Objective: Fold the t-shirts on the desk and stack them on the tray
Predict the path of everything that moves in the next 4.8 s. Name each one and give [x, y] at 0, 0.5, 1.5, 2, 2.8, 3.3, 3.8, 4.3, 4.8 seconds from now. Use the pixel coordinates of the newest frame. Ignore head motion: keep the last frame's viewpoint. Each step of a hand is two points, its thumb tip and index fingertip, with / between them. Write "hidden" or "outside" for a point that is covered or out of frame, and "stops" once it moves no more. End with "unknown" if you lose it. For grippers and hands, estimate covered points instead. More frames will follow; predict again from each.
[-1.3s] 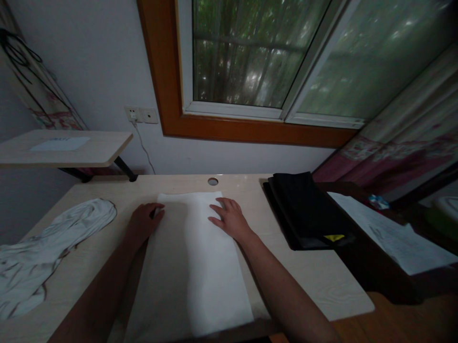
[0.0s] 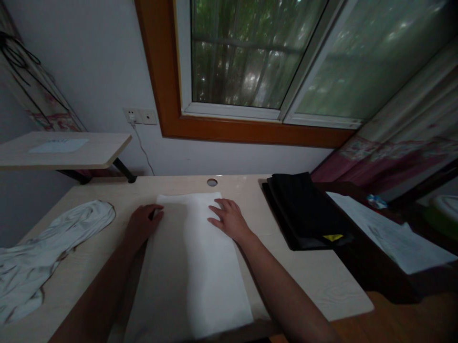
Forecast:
folded white t-shirt: [190, 257] [190, 257] [201, 244] [200, 245] [200, 245] [200, 229] [197, 187] [198, 241] [200, 239]
left hand: [162, 212]/[162, 208] [162, 212]/[162, 209] [165, 215]/[165, 207] [173, 228]/[170, 211] [171, 225]/[171, 203] [172, 207]/[168, 191] [166, 210]/[156, 185] [160, 253]/[154, 223] [173, 232]/[169, 207]
right hand: [210, 220]/[210, 208] [210, 221]/[210, 208] [225, 215]/[228, 202] [230, 229]/[226, 210] [229, 222]/[227, 218] [227, 205]/[225, 197] [241, 205]/[234, 201] [241, 237]/[233, 219] [228, 222]/[231, 204]

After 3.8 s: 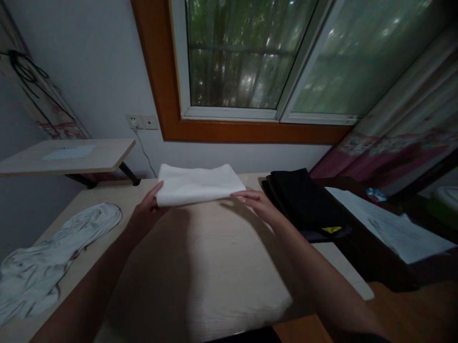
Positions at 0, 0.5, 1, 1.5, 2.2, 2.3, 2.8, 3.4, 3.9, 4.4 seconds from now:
folded white t-shirt: [199, 186] [202, 237] [204, 235] [203, 244] [205, 239] [205, 239] [204, 235] [203, 243] [201, 243] [199, 251]
left hand: [171, 208]/[160, 185] [166, 249]/[160, 222] [178, 230]/[172, 206] [176, 247]/[175, 216] [176, 233]/[164, 206] [176, 233]/[164, 207] [176, 229]/[162, 206] [172, 235]/[167, 209] [172, 236]/[169, 211] [167, 236]/[169, 214]
right hand: [240, 201]/[234, 197] [242, 232]/[234, 216] [230, 219]/[232, 202] [230, 225]/[228, 212] [232, 217]/[234, 206] [231, 217]/[233, 205] [232, 215]/[236, 203] [233, 219]/[235, 204] [231, 219]/[231, 204] [228, 223]/[226, 209]

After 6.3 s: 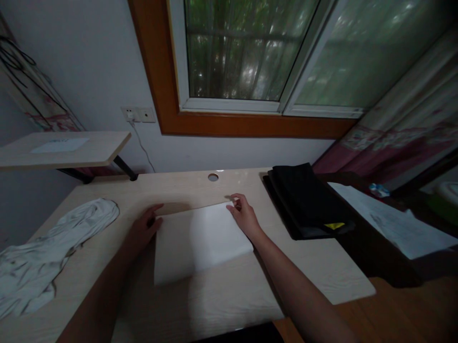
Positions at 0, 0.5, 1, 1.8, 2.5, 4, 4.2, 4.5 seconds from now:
left hand: [161, 218]/[161, 205] [161, 218]/[161, 206] [159, 217]/[160, 207] [158, 217]/[159, 208] [182, 228]/[188, 214] [166, 271]/[176, 248] [171, 279]/[182, 256] [158, 277]/[174, 259]
right hand: [230, 206]/[232, 198] [233, 206]/[234, 198] [234, 205]/[238, 197] [232, 203]/[234, 198] [221, 220]/[212, 212] [243, 252]/[235, 238] [245, 255]/[237, 244] [247, 249]/[239, 243]

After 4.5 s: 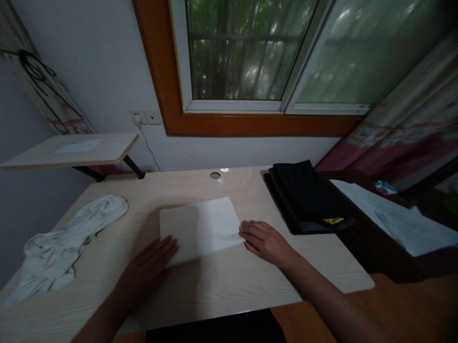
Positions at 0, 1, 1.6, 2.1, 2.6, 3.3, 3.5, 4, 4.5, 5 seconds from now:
left hand: [164, 264]/[177, 249] [167, 209]/[165, 208] [197, 230]/[199, 214] [177, 239]/[182, 221] [172, 259]/[183, 247] [159, 267]/[162, 270] [168, 251]/[177, 245] [193, 219]/[193, 204] [177, 216]/[179, 204] [173, 214]/[174, 204]
right hand: [246, 242]/[239, 236] [236, 193]/[233, 196] [204, 220]/[204, 206] [229, 217]/[227, 202] [229, 251]/[222, 239] [254, 242]/[250, 247] [247, 229]/[238, 229] [205, 216]/[205, 202] [232, 206]/[229, 196] [225, 222]/[221, 216]

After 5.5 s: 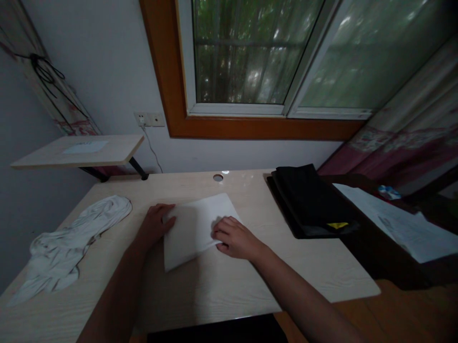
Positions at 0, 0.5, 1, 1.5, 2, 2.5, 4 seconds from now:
folded white t-shirt: [200, 229] [210, 220] [217, 223] [214, 224] [209, 231] [204, 241] [196, 245]
left hand: [173, 217]/[174, 207] [182, 226]/[178, 232] [187, 224]/[187, 229] [184, 218]/[187, 208] [184, 216]/[181, 202] [180, 210]/[181, 202] [177, 225]/[182, 213]
right hand: [218, 243]/[213, 240] [240, 210]/[235, 207] [236, 209]/[235, 204] [233, 213]/[232, 208] [228, 220]/[226, 213] [224, 226]/[221, 217] [216, 232]/[207, 224]

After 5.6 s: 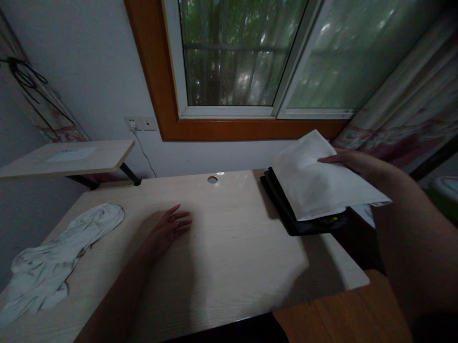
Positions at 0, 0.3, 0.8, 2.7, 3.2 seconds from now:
folded white t-shirt: [316, 179] [314, 182] [309, 187] [303, 192] [303, 192]
left hand: [177, 222]/[179, 207] [177, 222]/[180, 208] [177, 222]/[181, 208] [180, 225]/[185, 214] [180, 225]/[185, 214]
right hand: [321, 163]/[311, 165] [317, 166]/[311, 163] [313, 170]/[306, 171] [279, 173]/[280, 164] [290, 185]/[285, 177]

